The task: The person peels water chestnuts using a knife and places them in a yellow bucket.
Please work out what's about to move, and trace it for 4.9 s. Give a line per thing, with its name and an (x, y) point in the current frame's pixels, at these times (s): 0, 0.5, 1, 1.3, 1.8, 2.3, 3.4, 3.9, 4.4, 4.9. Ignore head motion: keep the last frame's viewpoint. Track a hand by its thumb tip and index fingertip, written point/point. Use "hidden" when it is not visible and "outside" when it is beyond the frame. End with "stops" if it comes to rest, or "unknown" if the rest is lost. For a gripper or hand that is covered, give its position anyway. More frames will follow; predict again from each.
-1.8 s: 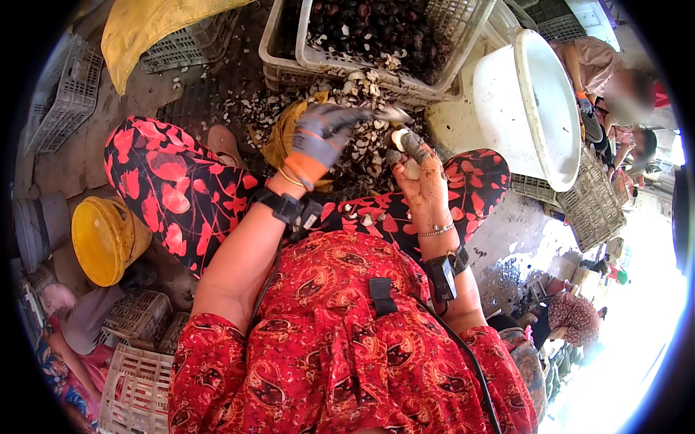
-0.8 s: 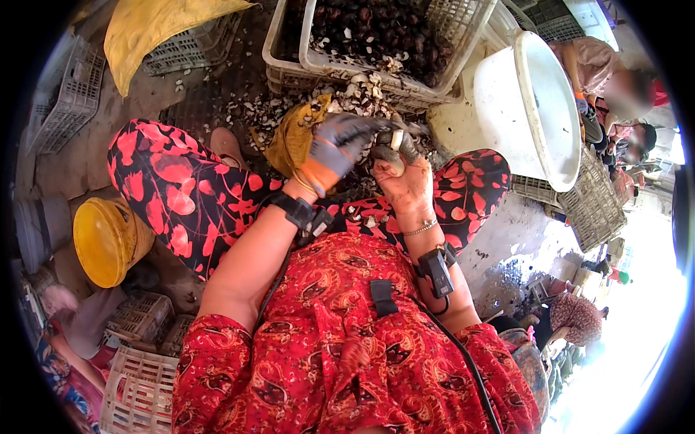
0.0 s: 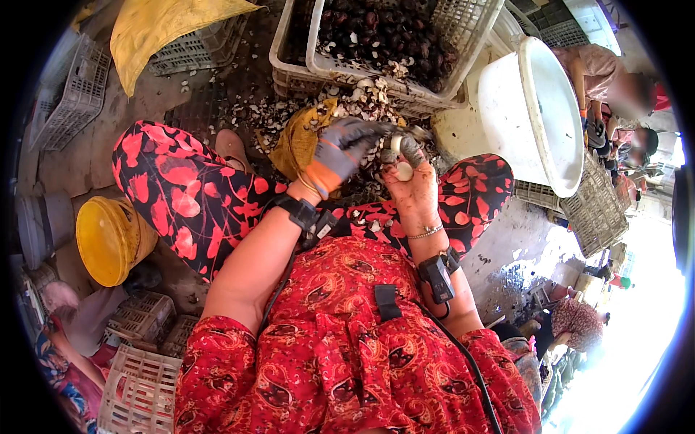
peeling knife: (371, 132) (377, 136) (378, 133) (377, 133) (374, 126) (372, 127) (355, 117) (332, 105) (337, 104) (328, 102)
left hand: (371, 142)/(380, 128) (370, 143)/(382, 128) (365, 140)/(380, 129) (372, 139)/(381, 128) (368, 139)/(377, 128) (366, 140)/(376, 130) (349, 129)/(352, 120) (326, 117)/(326, 110) (333, 113)/(332, 106) (326, 113)/(325, 108)
right hand: (412, 149)/(405, 139) (409, 155)/(409, 139) (422, 158)/(416, 147) (412, 152)/(406, 138) (413, 151)/(408, 139) (408, 152)/(403, 143) (426, 137)/(411, 132) (395, 68)/(395, 56) (372, 20)/(367, 10) (376, 54)/(371, 45)

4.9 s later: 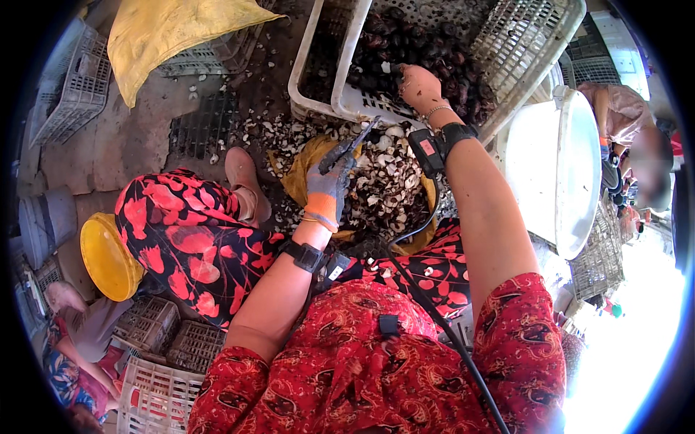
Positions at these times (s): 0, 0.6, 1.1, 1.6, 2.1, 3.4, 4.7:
peeling knife: (352, 143) (344, 139) (368, 151) (381, 164) (354, 145) (379, 166) (385, 174)
water chestnut: hidden hidden (383, 164) (401, 203) hidden hidden hidden
water chestnut: hidden hidden hidden hidden hidden (409, 202) (427, 216)
left hand: (349, 157)/(348, 148) (341, 151)/(343, 142) (373, 172)/(375, 154) (376, 176)/(379, 163) (348, 157)/(349, 147) (375, 180)/(378, 167) (387, 191)/(397, 178)
right hand: (407, 83)/(402, 70) (379, 92)/(380, 88) (393, 188)/(399, 172) (392, 223)/(402, 189) (409, 98)/(414, 86) (398, 219)/(407, 196) (412, 226)/(418, 209)

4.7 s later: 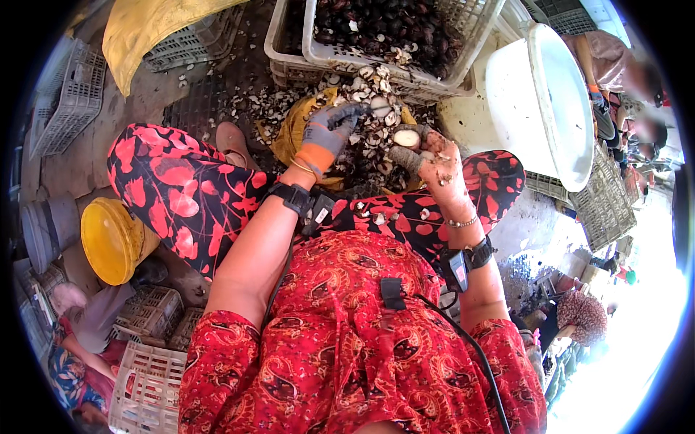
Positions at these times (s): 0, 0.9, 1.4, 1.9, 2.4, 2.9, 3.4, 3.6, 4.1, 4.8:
peeling knife: (361, 109) (379, 117) (381, 117) (382, 134) (380, 117) (393, 134) (382, 120) (359, 115) (371, 108) (395, 134)
water chestnut: hidden hidden (429, 118) (422, 142) (411, 136) (415, 137) (410, 137) stops
water chestnut: (406, 138) (420, 135) (452, 130) hidden hidden hidden hidden hidden (417, 165) (408, 160)
left hand: (365, 126)/(373, 111) (378, 131)/(384, 117) (371, 128)/(376, 116) (363, 139)/(370, 126) (365, 129)/(375, 116) (373, 136)/(386, 125) (369, 133)/(385, 120) (348, 123)/(357, 112) (365, 126)/(378, 113) (377, 133)/(385, 120)
right hand: (392, 148)/(397, 134) (414, 156)/(405, 141) (420, 125)/(430, 107) (409, 157)/(408, 146) (402, 147)/(400, 133) (398, 151)/(401, 133) (394, 155)/(402, 129) (402, 149)/(408, 128) (429, 143)/(417, 131) (421, 136)/(411, 126)

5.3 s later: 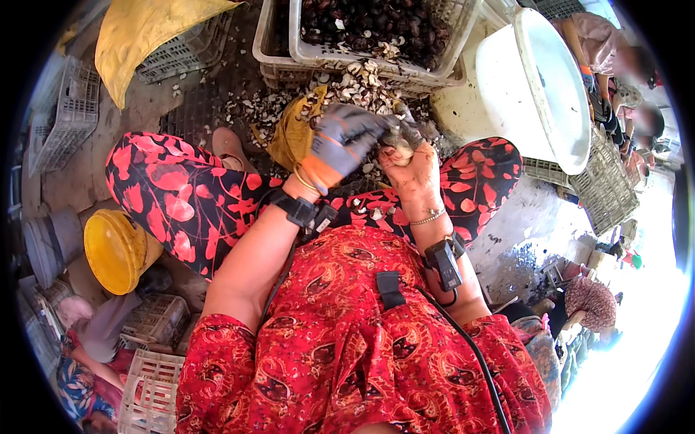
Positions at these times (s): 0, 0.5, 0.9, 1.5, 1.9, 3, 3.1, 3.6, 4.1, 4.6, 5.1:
peeling knife: (380, 124) (371, 115) (367, 113) (368, 111) (376, 128) (347, 107) (349, 108) (349, 112) (347, 117) (337, 101) (304, 82)
water chestnut: (395, 127) (398, 126) (391, 127) (392, 125) (385, 132) (379, 132) (379, 134) (409, 123) hidden hidden hidden
water chestnut: (400, 153) (401, 151) (402, 156) (400, 157) (396, 155) (384, 143) (385, 144) (417, 130) hidden hidden hidden
left hand: (367, 128)/(376, 115) (368, 125)/(376, 115) (364, 125)/(373, 112) (364, 128)/(372, 112) (363, 125)/(367, 114) (340, 118)/(342, 108) (340, 119)/(342, 110) (340, 122)/(342, 113) (341, 125)/(342, 115) (333, 112)/(332, 103) (303, 97)/(300, 89)
right hand: (411, 129)/(402, 119) (409, 131)/(400, 122) (411, 139)/(411, 125) (407, 131)/(399, 123) (401, 134)/(402, 119) (409, 133)/(397, 125) (411, 138)/(402, 131) (433, 131)/(425, 120) (544, 17)/(540, 13) (498, 6)/outside (322, 41)/(319, 35)

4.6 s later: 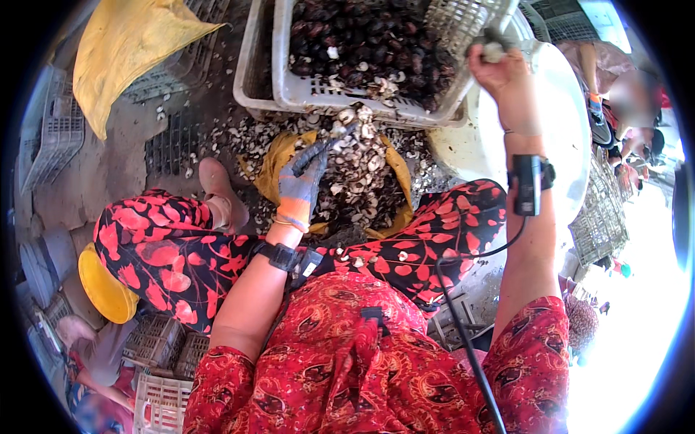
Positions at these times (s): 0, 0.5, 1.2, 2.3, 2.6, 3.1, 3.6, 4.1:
peeling knife: (328, 145) (292, 126) (327, 136) (349, 164) (349, 157) (368, 177) (374, 188) (345, 152)
water chestnut: hidden hidden (344, 155) (397, 202) (398, 201) (397, 204) (404, 213) (405, 221)
left hand: (323, 158)/(323, 146) (292, 144)/(289, 133) (330, 158)/(332, 144) (354, 179)/(360, 168) (343, 183)/(351, 166) (357, 185)/(361, 171) (361, 189)/(366, 177) (336, 168)/(341, 157)
right hand: (514, 44)/(499, 34) (313, 69)/(312, 61) (337, 169)/(338, 151) (384, 217)/(384, 193) (389, 212)/(387, 190) (392, 225)/(390, 200) (395, 234)/(396, 207) (391, 237)/(402, 202)

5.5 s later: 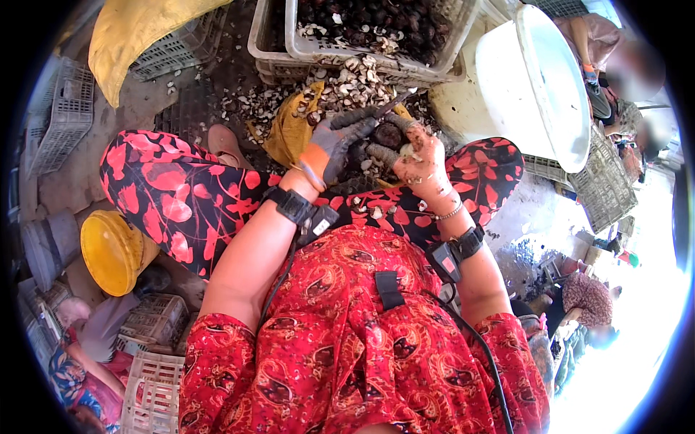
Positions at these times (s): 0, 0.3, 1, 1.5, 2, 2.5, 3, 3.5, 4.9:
peeling knife: (375, 112) (369, 109) (376, 112) (370, 114) (375, 112) (364, 100) (391, 129) (374, 108) (397, 126)
water chestnut: (388, 136) (409, 128) (425, 113) (380, 141) (399, 129) (411, 125) (408, 120) (403, 125) hidden
left hand: (366, 127)/(372, 115) (364, 123)/(368, 110) (365, 124)/(367, 112) (364, 126)/(367, 112) (361, 127)/(377, 113) (347, 114)/(358, 100) (374, 131)/(395, 121) (360, 123)/(368, 110) (365, 126)/(375, 117)
right hand: (380, 151)/(387, 126) (399, 146)/(399, 127) (413, 123)/(427, 105) (369, 154)/(374, 140) (389, 144)/(395, 128) (407, 131)/(405, 117) (417, 125)/(409, 114) (415, 127)/(404, 115) (395, 138)/(395, 124)

